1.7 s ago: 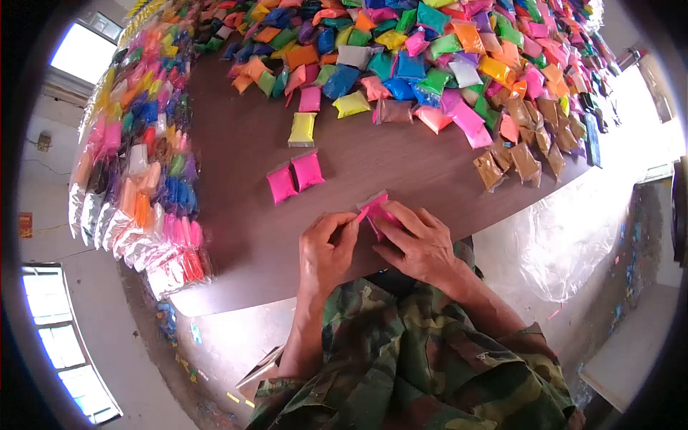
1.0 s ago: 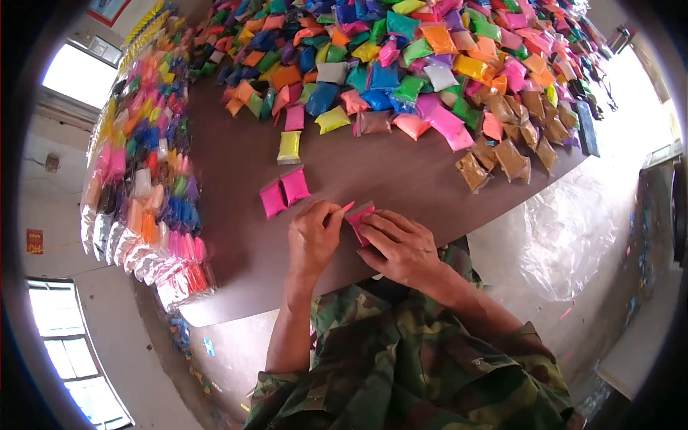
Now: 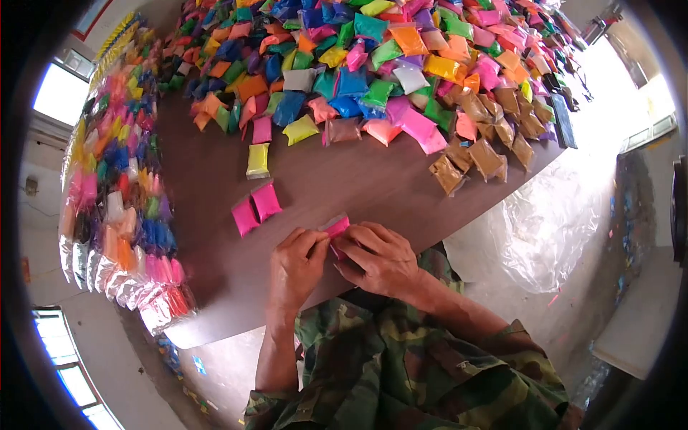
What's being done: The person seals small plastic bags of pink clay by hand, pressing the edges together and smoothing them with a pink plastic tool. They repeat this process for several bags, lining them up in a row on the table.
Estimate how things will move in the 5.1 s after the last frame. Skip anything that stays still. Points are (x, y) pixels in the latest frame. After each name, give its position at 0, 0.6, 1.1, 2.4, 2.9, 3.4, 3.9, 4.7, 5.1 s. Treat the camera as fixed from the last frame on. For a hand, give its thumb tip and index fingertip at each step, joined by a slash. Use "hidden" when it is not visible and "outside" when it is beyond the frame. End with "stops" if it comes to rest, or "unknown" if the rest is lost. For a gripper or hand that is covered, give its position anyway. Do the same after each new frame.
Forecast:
small bag of pink clay: (338, 233) (336, 235) (338, 234) (335, 243) (334, 243) (330, 246) (331, 247) (332, 248) (338, 240)
pink plastic clay tool: (329, 233) (321, 228) (335, 226) (317, 234) (317, 243) (308, 251) (315, 253) (289, 269) (276, 276)
left hand: (325, 238)/(324, 236) (314, 230)/(310, 229) (327, 226)/(323, 225) (308, 244)/(307, 244) (308, 252)/(307, 252) (303, 263)/(301, 265) (310, 265)/(308, 267) (307, 259)/(297, 251) (334, 257)/(324, 256)
right hand: (344, 261)/(339, 243) (342, 261)/(338, 241) (344, 258)/(341, 242) (343, 252)/(341, 239) (345, 250)/(342, 238) (340, 247)/(336, 234) (339, 245)/(337, 235) (349, 242)/(343, 231) (361, 235)/(364, 210)

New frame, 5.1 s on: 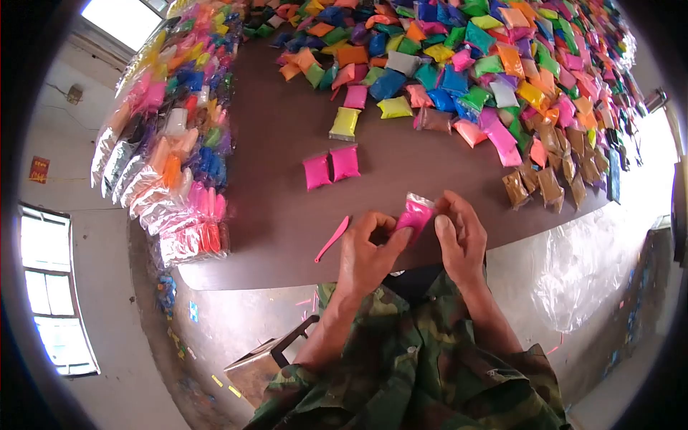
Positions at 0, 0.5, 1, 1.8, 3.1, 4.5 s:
small bag of pink clay: (414, 217) (429, 212) (434, 213) (424, 218) (425, 212) (430, 218)
left hand: (406, 232)/(395, 229) (417, 228)/(414, 213) (424, 237)/(421, 224) (413, 227)/(413, 221) (418, 228)/(412, 222) (419, 228)/(413, 220)
right hand: (438, 219)/(445, 197) (429, 222)/(429, 211) (434, 222)/(437, 217) (425, 221)/(422, 212) (428, 218)/(424, 215) (435, 219)/(432, 211)

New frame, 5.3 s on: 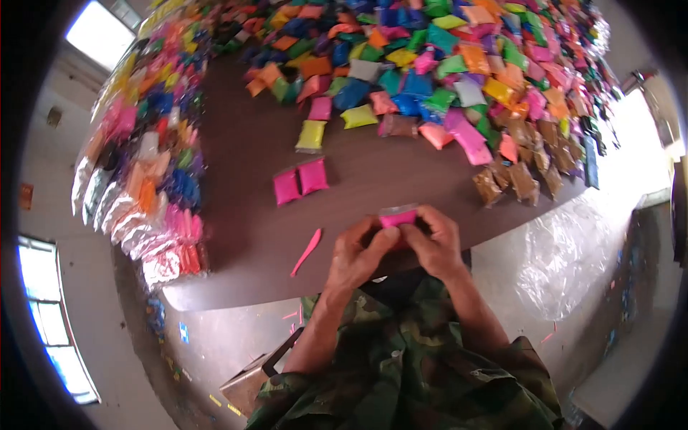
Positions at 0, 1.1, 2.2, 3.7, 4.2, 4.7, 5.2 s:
left hand: (391, 231)/(391, 230) (402, 241)/(397, 232) (397, 241)/(390, 237) (392, 236)/(390, 232) (390, 231)/(388, 231) (384, 226)/(383, 222) (389, 223)/(379, 216)
right hand: (402, 227)/(401, 219) (408, 221)/(404, 216) (403, 225)/(401, 220) (401, 226)/(399, 215) (400, 227)/(396, 221) (400, 229)/(399, 221) (396, 236)/(404, 235)

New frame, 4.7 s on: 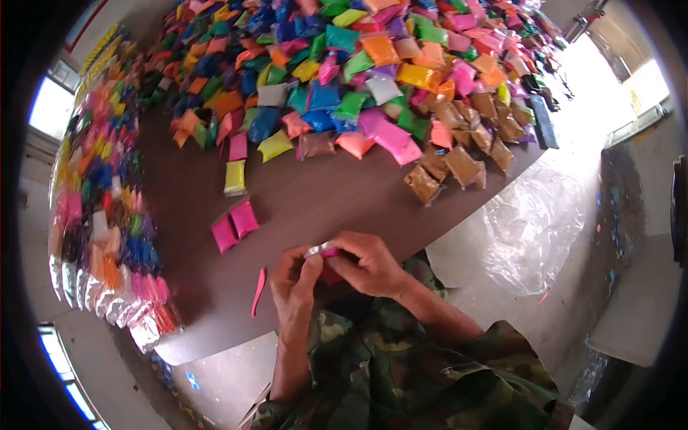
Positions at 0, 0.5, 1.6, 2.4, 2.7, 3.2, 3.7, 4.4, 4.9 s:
small bag of pink clay: (326, 259) (316, 251) (318, 266) (318, 265) (310, 263) (313, 254) (316, 262) stops
left hand: (315, 256)/(315, 251) (316, 255)/(308, 247) (321, 272)/(313, 268) (313, 265)/(305, 265) (313, 268)/(302, 258) (308, 267)/(299, 258) (309, 265)/(302, 255) (303, 267)/(298, 262) (305, 263)/(301, 256)
right hand: (329, 257)/(327, 249) (329, 265)/(338, 260) (326, 277)/(326, 266) (320, 279)/(315, 261) (324, 270)/(333, 264) (321, 266)/(324, 259) (317, 274)/(317, 260) (318, 265)/(318, 255) (318, 272)/(315, 255)

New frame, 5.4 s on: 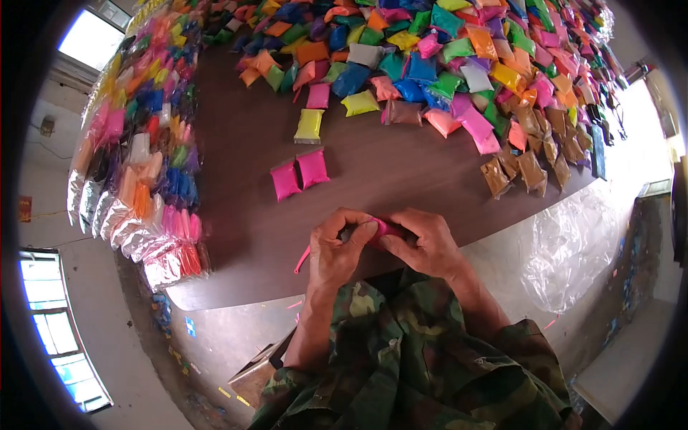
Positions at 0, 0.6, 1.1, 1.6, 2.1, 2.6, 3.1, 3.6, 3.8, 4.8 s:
small bag of pink clay: (382, 229) (377, 223) (377, 218) (383, 213) (385, 205) (373, 207) (363, 203) (369, 205) (369, 205) (382, 208)
pink plastic clay tool: (303, 258) (303, 258) (303, 258) (303, 258) (303, 258) (303, 258) (310, 233) (317, 237) (319, 233) (387, 194)
left hand: (375, 226)/(368, 220) (373, 228)/(367, 217) (379, 227)/(372, 218) (387, 231)/(380, 227) (380, 228)/(379, 219) (361, 236)/(349, 224) (306, 245)/(299, 239) (310, 247)/(306, 244) (316, 240)/(313, 232) (375, 196)/(376, 193)
right hand: (387, 239)/(386, 226) (386, 231)/(387, 220) (391, 229)/(390, 220) (395, 223)/(396, 215) (394, 216)/(394, 211) (375, 210)/(381, 199) (365, 237)/(360, 203) (377, 242)/(370, 209) (381, 239)/(371, 211) (384, 233)/(379, 216)

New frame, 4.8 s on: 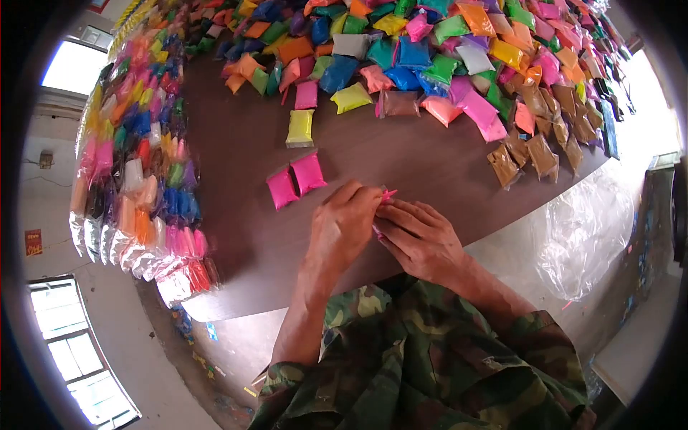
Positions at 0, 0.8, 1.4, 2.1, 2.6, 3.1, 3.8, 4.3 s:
small bag of pink clay: (383, 211) (376, 211) (378, 215) (381, 213) (378, 214) (364, 176) (336, 158) (336, 158)
pink plastic clay tool: (387, 196) (362, 197) (360, 202) hidden hidden (270, 221) (238, 173) (239, 150)
left hand: (374, 199)/(375, 195) (355, 206)/(354, 202) (352, 213)/(352, 208) (367, 245)/(365, 240) (362, 245)/(360, 242) (271, 229)/(268, 229) (227, 163)/(231, 163) (231, 148)/(234, 150)
right hand: (387, 236)/(380, 220) (386, 239)/(379, 224) (387, 239)/(382, 225) (388, 238)/(380, 218) (389, 242)/(380, 217) (378, 194)/(362, 178) (350, 159)/(330, 142) (308, 69)/(310, 55)

